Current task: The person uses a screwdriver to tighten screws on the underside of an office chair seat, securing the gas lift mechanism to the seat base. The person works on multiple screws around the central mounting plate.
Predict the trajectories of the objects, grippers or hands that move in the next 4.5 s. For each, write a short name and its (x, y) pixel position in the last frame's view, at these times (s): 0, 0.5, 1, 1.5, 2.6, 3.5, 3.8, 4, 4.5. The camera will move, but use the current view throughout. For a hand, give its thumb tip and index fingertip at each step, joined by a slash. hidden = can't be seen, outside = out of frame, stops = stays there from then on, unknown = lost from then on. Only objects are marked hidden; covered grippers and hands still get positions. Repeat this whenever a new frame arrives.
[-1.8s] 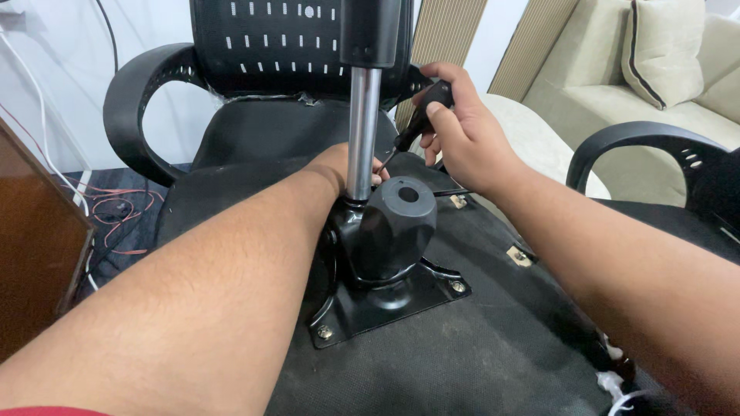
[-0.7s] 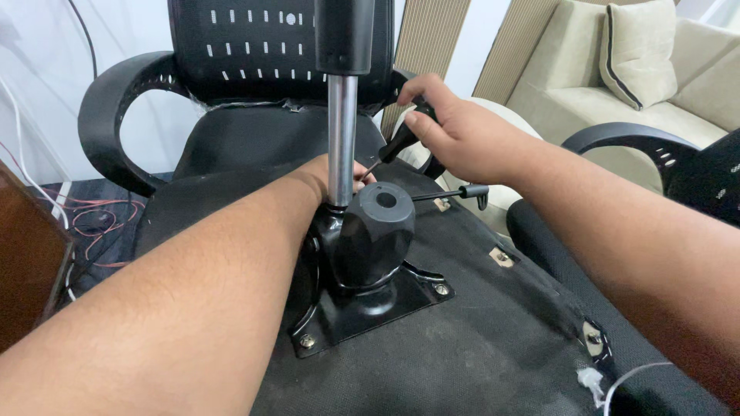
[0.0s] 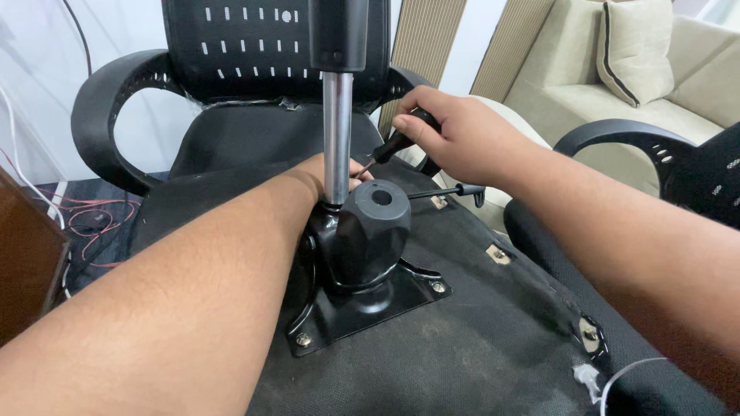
black-handled screwdriver: (393, 143) (398, 144) (398, 142) (403, 141) (537, 129) (544, 147) (508, 176) (495, 184) (484, 198)
left hand: (363, 189)/(373, 187) (359, 188)/(369, 184) (363, 185)/(373, 181) (361, 189)/(363, 181) (393, 128)/(360, 171) (404, 256)/(391, 212) (432, 243)/(382, 166) (413, 249)/(380, 208) (405, 261)/(383, 217)
right hand: (407, 127)/(411, 121) (408, 135)/(404, 117) (405, 143)/(400, 119) (410, 134)/(412, 116) (590, 80)/(590, 54) (595, 108)/(619, 61) (537, 148)/(547, 105) (523, 154)/(528, 117) (515, 164)/(511, 131)

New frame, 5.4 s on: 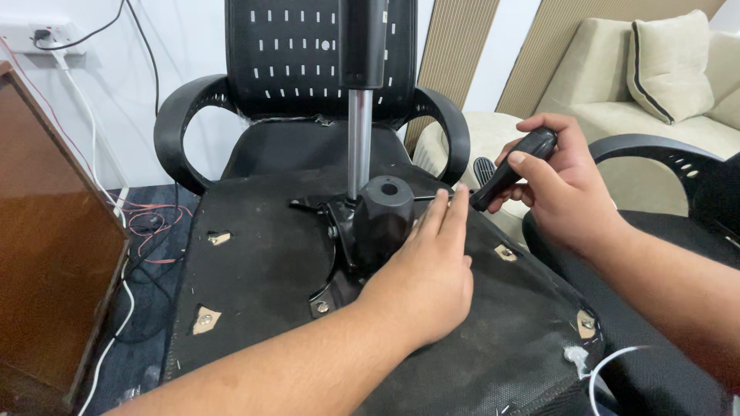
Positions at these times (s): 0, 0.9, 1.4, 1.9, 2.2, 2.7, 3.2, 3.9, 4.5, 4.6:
black-handled screwdriver: (499, 181) (492, 179) (493, 188) (495, 191) (495, 192) (490, 189) (490, 194) (489, 191) (487, 187) (490, 192)
left hand: (462, 263)/(452, 187) (453, 269)/(447, 208) (459, 266)/(447, 210) (460, 270)/(447, 211) (463, 271)/(447, 210) (461, 269)/(444, 206) stops
right hand: (520, 161)/(524, 131) (532, 141)/(508, 126) (519, 153)/(512, 164) (518, 158)/(515, 167) (520, 159)/(515, 171) (524, 164)/(503, 157) (515, 159)/(518, 175) (523, 158)/(511, 173) (519, 164)/(505, 161) (513, 164)/(516, 173)

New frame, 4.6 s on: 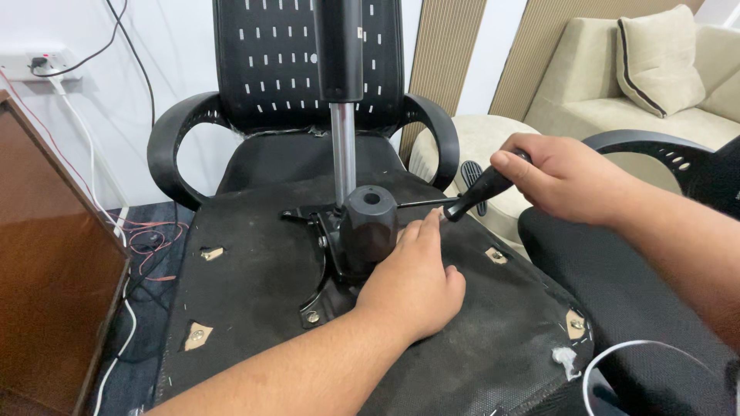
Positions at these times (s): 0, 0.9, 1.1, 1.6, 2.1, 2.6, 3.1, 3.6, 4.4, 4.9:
right hand: (497, 164)/(501, 173) (498, 166)/(481, 159) (492, 166)/(490, 169) (496, 165)/(478, 157) (494, 164)/(500, 171) (506, 162)/(496, 152) (497, 168)/(497, 171) (502, 174)/(483, 165) stops

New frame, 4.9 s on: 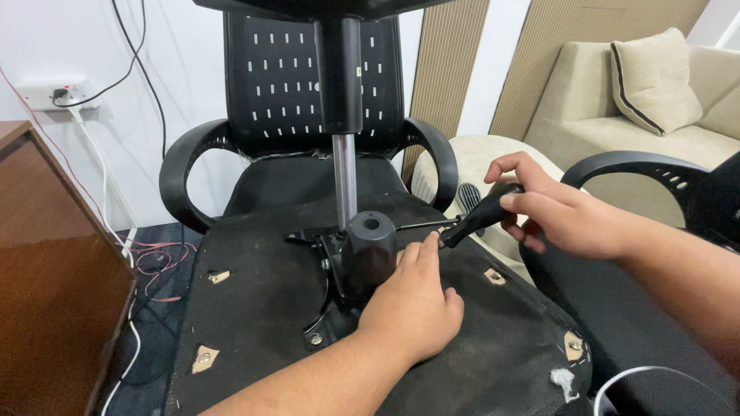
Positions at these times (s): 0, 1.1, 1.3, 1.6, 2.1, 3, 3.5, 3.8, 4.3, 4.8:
right hand: (501, 198)/(486, 193) (498, 205)/(485, 196) (493, 197)/(491, 195) (497, 204)/(492, 199) (495, 201)/(487, 205) (498, 201)/(490, 205) (498, 205)/(485, 198) (499, 201)/(490, 203) (496, 201)/(488, 205) (500, 190)/(501, 205)

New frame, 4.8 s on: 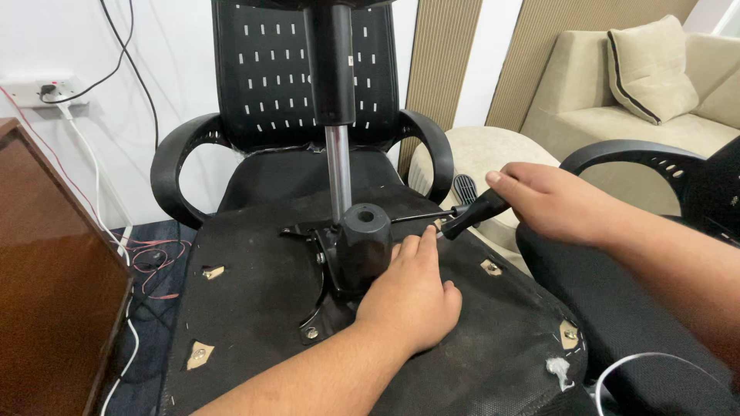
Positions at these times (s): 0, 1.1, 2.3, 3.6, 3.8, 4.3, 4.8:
right hand: (494, 179)/(495, 194) (484, 194)/(483, 183) (488, 190)/(492, 198) (489, 193)/(474, 190) (483, 190)/(480, 192) (485, 202)/(471, 187) (484, 194)/(476, 192)

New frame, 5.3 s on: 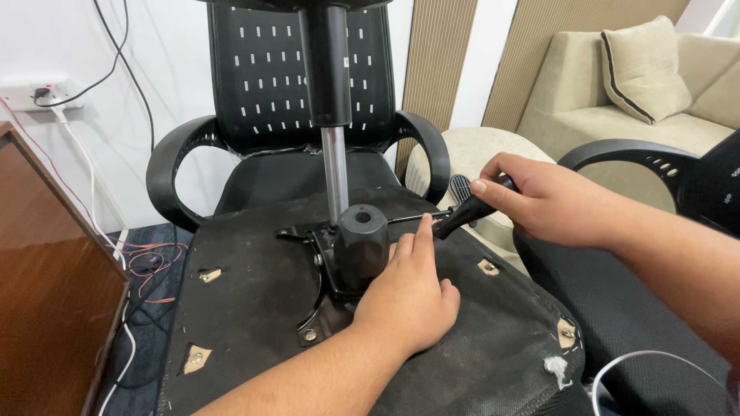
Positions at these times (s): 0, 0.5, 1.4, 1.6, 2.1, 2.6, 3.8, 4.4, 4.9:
black-handled screwdriver: (465, 213) (469, 212) (479, 205) (475, 204) stops
left hand: (448, 286)/(419, 213) (446, 283)/(424, 211) (432, 265)/(435, 257) (434, 261)/(431, 258) (436, 256)/(430, 263) (438, 253)/(430, 262) (427, 269)/(431, 252) (423, 274)/(429, 247) (424, 276)/(430, 251)
right hand: (479, 192)/(487, 194) (479, 171)/(479, 196) (499, 166)/(480, 160) (491, 171)/(498, 175) (492, 175)/(495, 179) (493, 177)/(474, 176) (495, 179)/(484, 182) (501, 174)/(484, 177) (493, 181)/(493, 181)

